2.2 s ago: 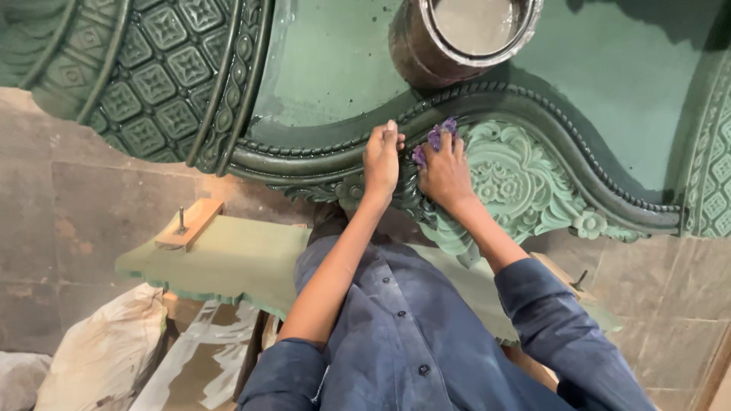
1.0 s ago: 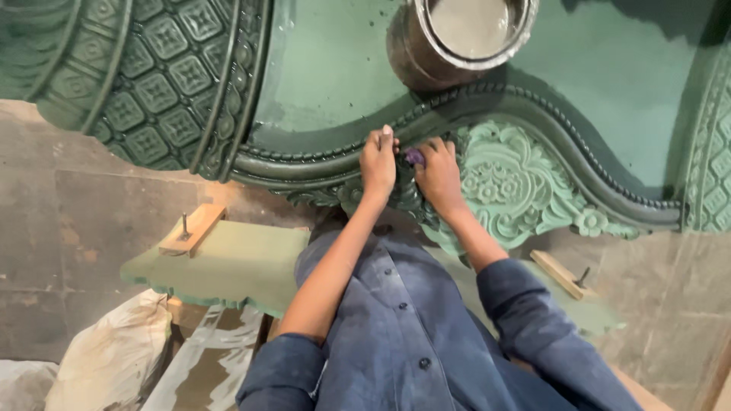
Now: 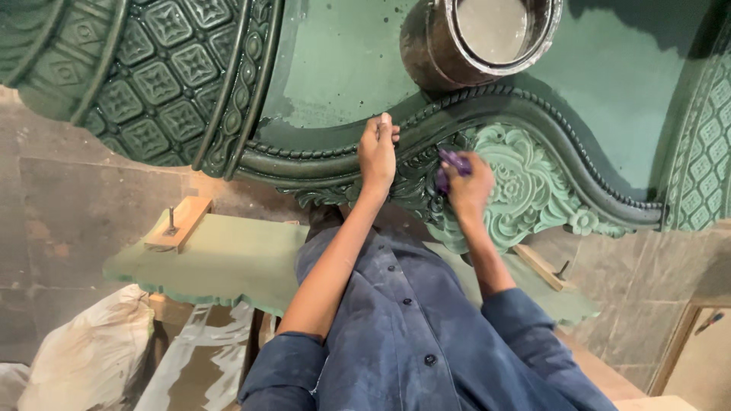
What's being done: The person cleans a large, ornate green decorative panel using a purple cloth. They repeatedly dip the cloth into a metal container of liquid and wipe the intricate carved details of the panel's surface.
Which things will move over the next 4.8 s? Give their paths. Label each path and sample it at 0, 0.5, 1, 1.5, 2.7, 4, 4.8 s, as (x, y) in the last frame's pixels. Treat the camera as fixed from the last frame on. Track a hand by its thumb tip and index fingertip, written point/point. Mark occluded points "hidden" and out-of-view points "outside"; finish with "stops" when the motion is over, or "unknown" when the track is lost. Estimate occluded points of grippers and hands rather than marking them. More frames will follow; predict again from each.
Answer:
purple cloth: (452, 168) (424, 157) (434, 157) (419, 169) (414, 163) (422, 151) (414, 162)
left hand: (385, 118)/(393, 122) (387, 118)/(394, 125) (387, 114)/(393, 119) (386, 115)/(392, 121) (382, 118)/(390, 123) (374, 120)/(383, 124) (362, 122)/(373, 121)
right hand: (446, 166)/(456, 156) (425, 169)/(424, 157) (438, 153)/(437, 140) (413, 181)/(411, 166) (415, 178)/(415, 164) (420, 175)/(421, 157) (408, 186)/(405, 171)

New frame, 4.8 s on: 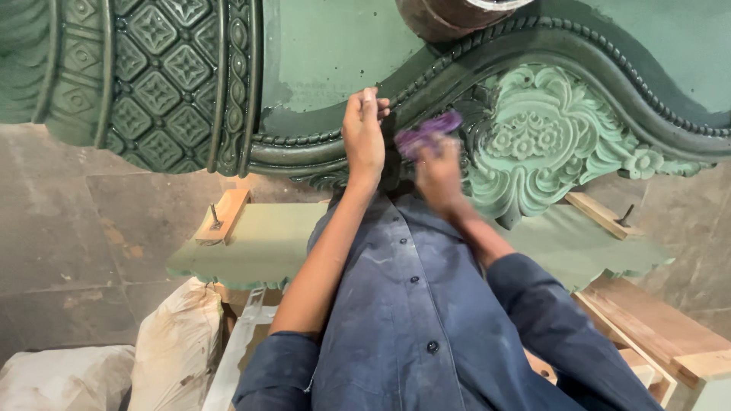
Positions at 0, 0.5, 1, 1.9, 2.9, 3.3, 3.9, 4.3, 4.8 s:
purple cloth: (426, 134) (386, 128) (380, 128) (363, 127) (447, 120) (413, 127) (430, 139) (479, 203) (534, 264)
left hand: (366, 93)/(379, 91) (333, 108)/(347, 104) (305, 122)/(319, 115) (298, 127)/(308, 119) (303, 124)/(314, 114) (312, 117)/(322, 108) (323, 113)/(332, 105) (408, 143)/(418, 144) (498, 225)/(499, 220)
right hand: (422, 160)/(417, 144) (399, 161)/(388, 146) (384, 168)/(370, 153) (365, 170)/(350, 143) (446, 159)/(436, 135) (416, 175)/(402, 150) (424, 184)/(416, 158) (461, 232)/(463, 203) (545, 275)/(548, 260)

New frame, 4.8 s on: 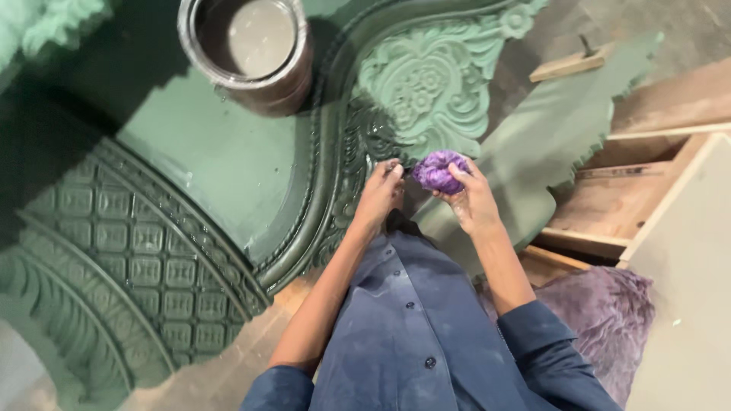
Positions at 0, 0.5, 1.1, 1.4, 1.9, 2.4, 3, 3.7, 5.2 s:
purple cloth: (440, 171) (465, 167) (461, 162) (469, 182) (511, 193) (660, 238) outside (720, 221) (511, 150)
left hand: (399, 169)/(401, 162) (455, 168)/(446, 138) (439, 148)/(443, 146) (447, 181)/(451, 172) (479, 180)/(484, 174) (642, 219)/(651, 226) outside (728, 195)/(729, 199) (505, 159)/(497, 137)
right hand: (451, 171)/(446, 159) (467, 171)/(469, 134) (479, 161)/(482, 143) (495, 179)/(497, 165) (550, 199)/(551, 202) (689, 244)/(691, 228) outside outside (557, 152)/(546, 143)

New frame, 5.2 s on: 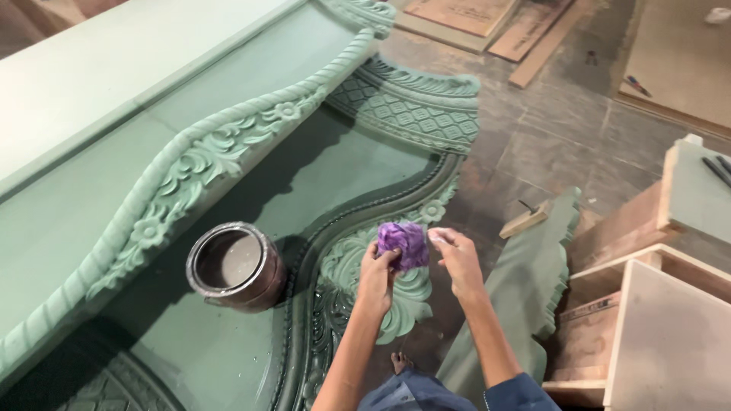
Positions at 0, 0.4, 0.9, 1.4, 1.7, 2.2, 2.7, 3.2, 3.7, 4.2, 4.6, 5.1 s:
purple cloth: (402, 244) (422, 239) (405, 244) (425, 263) (427, 262) (411, 261) (420, 252) (410, 240) (420, 238) (393, 265) (378, 250) (232, 229)
left hand: (398, 252)/(391, 237) (408, 245)/(405, 239) (396, 249)/(395, 239) (409, 263)/(409, 256) (407, 265)/(412, 252) (408, 258)/(410, 253) (415, 250)/(411, 246) (411, 238)/(403, 233) (418, 237)/(407, 232) (384, 264)/(380, 264) (354, 253)/(366, 248) (230, 282)/(225, 272)
right hand: (432, 237)/(428, 232) (421, 238)/(423, 224) (427, 245)/(422, 232) (427, 264)/(433, 243) (431, 261)/(436, 244) (433, 257)/(439, 240) (430, 251)/(428, 243) (427, 238)/(425, 227) (439, 239)/(436, 230) (407, 253)/(402, 246) (372, 252)/(372, 234) (240, 235)/(222, 221)

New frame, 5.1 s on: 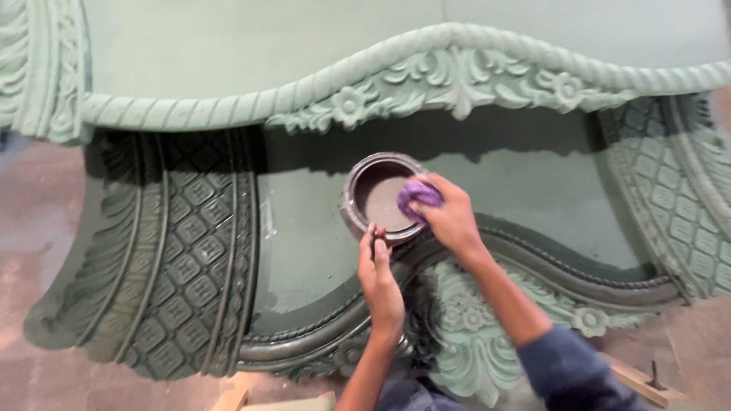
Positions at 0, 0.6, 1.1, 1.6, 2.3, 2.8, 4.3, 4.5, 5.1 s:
purple cloth: (418, 199) (397, 169) (376, 170) (368, 184) (378, 163) (372, 145) (387, 169) (395, 193) (456, 233)
left hand: (378, 244)/(378, 225) (340, 209)/(347, 193) (313, 202)/(324, 186) (339, 180)/(350, 175) (328, 168)/(339, 168) (321, 169)/(332, 168) (353, 181)/(357, 173) (368, 180)/(368, 171) (350, 209)/(358, 200)
right hand: (418, 209)/(418, 184) (397, 178)/(389, 156) (374, 174)/(364, 150) (365, 189)/(362, 177) (386, 158)/(367, 150) (384, 142)/(361, 133) (388, 165)/(391, 148) (392, 180)/(393, 164) (463, 237)/(458, 218)

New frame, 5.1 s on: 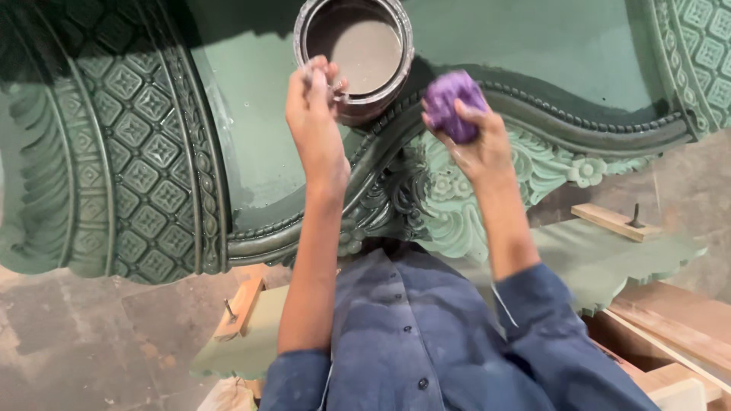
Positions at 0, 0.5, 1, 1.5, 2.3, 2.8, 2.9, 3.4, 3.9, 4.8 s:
purple cloth: (453, 105) (425, 182) (400, 181) (399, 170) (462, 170) (407, 165) (437, 180) (369, 165) (384, 173) (360, 188)
left hand: (319, 81)/(328, 69) (359, 153)/(367, 147) (374, 151)/(380, 148) (372, 153)/(377, 149) (343, 155)/(348, 148) (332, 157)/(337, 150) (332, 156)/(337, 150) (329, 155)/(334, 148) (324, 160)/(328, 153) (325, 166)/(326, 157)
right hand: (462, 107)/(455, 86) (433, 182)/(428, 167) (409, 179)/(399, 165) (416, 171)/(405, 155) (457, 199)/(443, 182) (416, 188)/(401, 172) (430, 201)/(418, 184) (384, 183)/(374, 165) (393, 182)/(385, 166) (370, 196)/(361, 181)

